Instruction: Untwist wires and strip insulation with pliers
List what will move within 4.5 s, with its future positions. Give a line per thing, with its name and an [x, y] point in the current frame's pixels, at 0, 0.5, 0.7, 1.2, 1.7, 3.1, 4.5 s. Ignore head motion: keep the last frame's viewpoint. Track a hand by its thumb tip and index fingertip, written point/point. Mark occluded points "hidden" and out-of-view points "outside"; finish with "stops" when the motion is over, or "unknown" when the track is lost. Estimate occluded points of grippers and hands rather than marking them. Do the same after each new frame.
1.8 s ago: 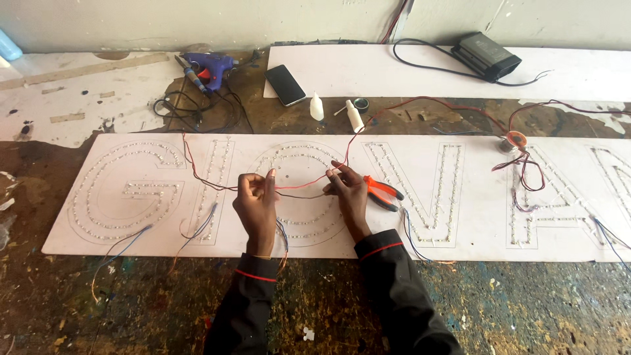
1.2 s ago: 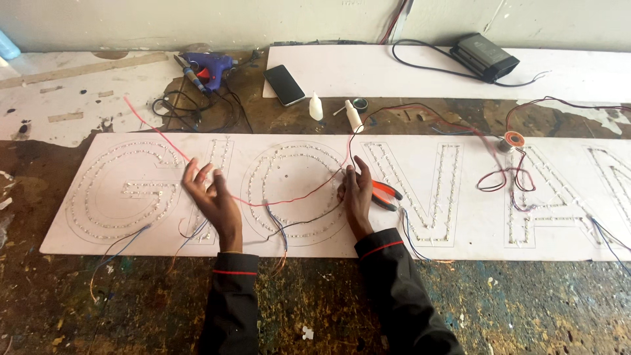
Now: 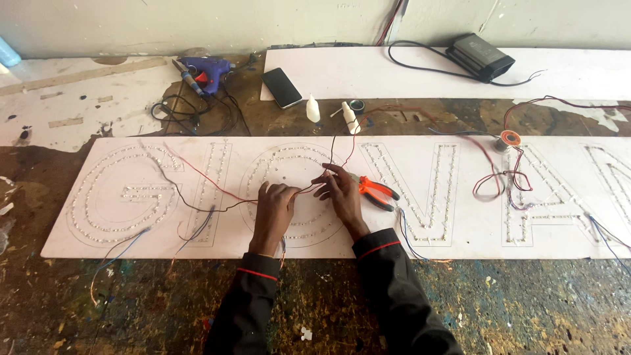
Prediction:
red and black twisted wires: [325, 177] [351, 173] [380, 156] [384, 168] [389, 167] [397, 159] [405, 165]
left hand: [295, 197]/[300, 191] [315, 207]/[307, 199] [330, 215]/[314, 213] [262, 187]/[256, 205] [206, 184]/[208, 200] [350, 149]/[356, 142] [357, 163]/[353, 152]
right hand: [327, 171]/[323, 164] [383, 154]/[392, 156] [384, 150]/[395, 155] [420, 150]/[410, 153] [448, 161]/[427, 169] [456, 164]/[433, 172] [452, 155]/[445, 144]

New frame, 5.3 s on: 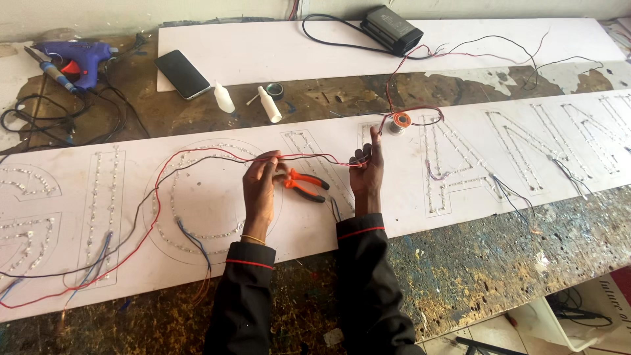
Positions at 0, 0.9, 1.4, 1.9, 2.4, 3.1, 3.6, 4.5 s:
red and black twisted wires: [320, 157] [328, 163] [327, 163] [325, 158] [326, 151] [340, 152] [333, 160] [336, 168]
left hand: [276, 160]/[280, 156] [266, 159]/[283, 169] [283, 164]/[287, 152] [245, 165]/[264, 143] [281, 183]/[274, 137] [329, 171]/[334, 152] [321, 168]/[325, 163] [331, 176]/[325, 175]
right hand: [376, 136]/[373, 125] [379, 136]/[374, 128] [384, 137]/[380, 129] [384, 138]/[380, 124] [372, 141]/[378, 124] [356, 145]/[362, 127] [350, 146]/[347, 132] [359, 137]/[347, 142]

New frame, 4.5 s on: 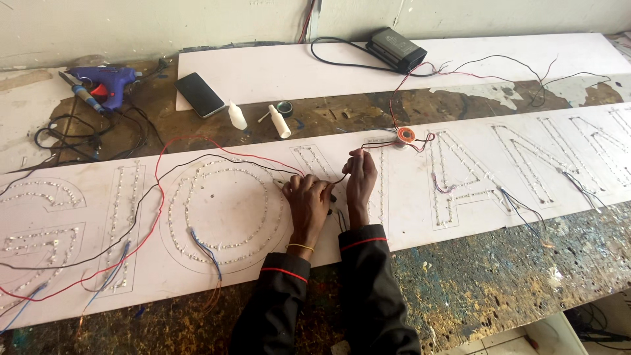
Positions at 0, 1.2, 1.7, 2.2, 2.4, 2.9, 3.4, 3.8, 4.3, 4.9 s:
red and black twisted wires: [339, 179] [328, 173] [324, 171] [321, 170] [320, 170] [324, 172] [319, 171] [321, 173] [320, 174] [339, 158]
left hand: [334, 187]/[328, 186] [316, 179]/[313, 178] [314, 178]/[311, 176] [309, 177]/[305, 176] [307, 177]/[304, 176] [309, 180]/[314, 171] [303, 183]/[314, 171] [305, 182]/[316, 173] [303, 179]/[312, 172] [335, 175]/[339, 169]
right hand: [361, 149]/[349, 155] [354, 147]/[346, 148] [354, 147]/[347, 141] [351, 148]/[344, 144] [352, 150]/[344, 147] [352, 149]/[345, 146] [343, 154]/[341, 148] stops

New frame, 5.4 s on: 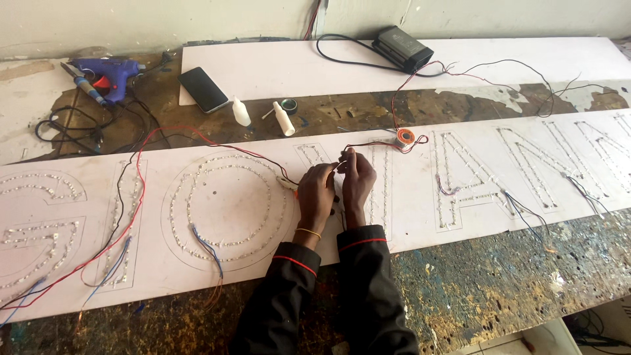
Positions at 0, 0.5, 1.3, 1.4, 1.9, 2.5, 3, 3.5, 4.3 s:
red and black twisted wires: [339, 164] [335, 157] [331, 163] [329, 161] [329, 162] [332, 176] [322, 176] [321, 177] [321, 186]
left hand: [333, 171]/[337, 165] [325, 177]/[333, 161] [321, 170]/[324, 161] [317, 171]/[321, 160] [313, 168]/[318, 159] [331, 191]/[326, 181] [270, 155]/[274, 168] [280, 156]/[274, 148] [204, 155]/[217, 152]
right hand: [352, 148]/[342, 153] [339, 154]/[338, 150] [343, 154]/[341, 142] [340, 155]/[339, 143] [338, 158]/[339, 153] [356, 150]/[354, 148] [363, 153]/[363, 149] [354, 164]/[360, 149] [345, 159]/[376, 136]

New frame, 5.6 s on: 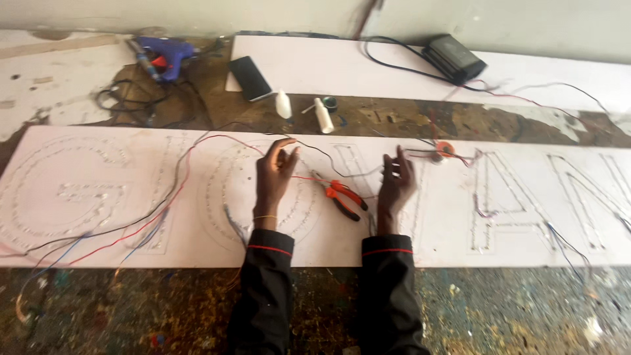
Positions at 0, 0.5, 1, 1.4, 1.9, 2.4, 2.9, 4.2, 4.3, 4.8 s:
red and black twisted wires: [340, 174] [339, 181] [382, 156] [391, 150] [399, 154] [388, 155] [341, 145] [369, 163] [361, 155] [349, 166]
left hand: [297, 153]/[297, 142] [297, 157]/[298, 151] [385, 158]/[385, 142] [399, 130]/[410, 131] [424, 155]/[405, 166] [395, 153]/[384, 167] [316, 140]/[317, 130] [368, 164]/[361, 165] [364, 152]/[356, 157] [331, 131]/[318, 139]
right hand: [387, 155]/[403, 145] [399, 156]/[399, 145] [375, 167]/[375, 162] [389, 156]/[385, 154] [401, 153]/[397, 151] [420, 164]/[415, 145] [371, 161]/[366, 146] [375, 157]/[377, 160] [375, 164]/[382, 157] [404, 167]/[424, 166]

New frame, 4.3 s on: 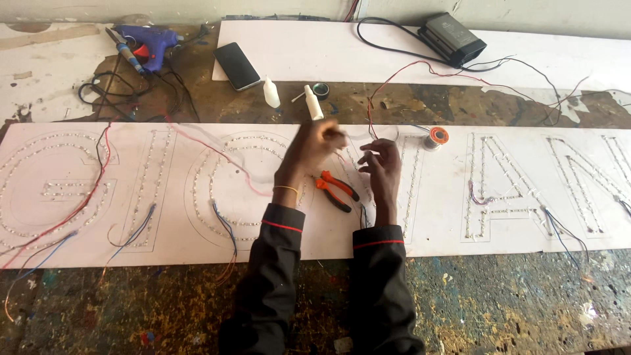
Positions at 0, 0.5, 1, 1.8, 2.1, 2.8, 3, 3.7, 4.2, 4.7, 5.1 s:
red and black twisted wires: [350, 141] [339, 153] [357, 153] [343, 139] [344, 153] [352, 146] [348, 137] [349, 147] [348, 130] [345, 119] [333, 118]
left hand: [352, 139]/[344, 144] [318, 118]/[305, 127] [344, 144]/[333, 142] [329, 110]/[328, 126] [323, 112]/[320, 131] [350, 139]/[339, 158] [340, 131]/[336, 140] [326, 115]/[330, 120] [315, 120]/[315, 119] [306, 107]/[315, 114] [303, 112]/[311, 121]
right hand: [365, 151]/[372, 143] [396, 153]/[416, 150] [403, 146]/[390, 135] [376, 140]/[380, 148] [407, 138]/[390, 149] [379, 144]/[369, 131] [377, 140]/[384, 129] [411, 145]/[405, 159] [398, 140]/[398, 161] [393, 139]/[393, 159] [370, 145]/[360, 168]

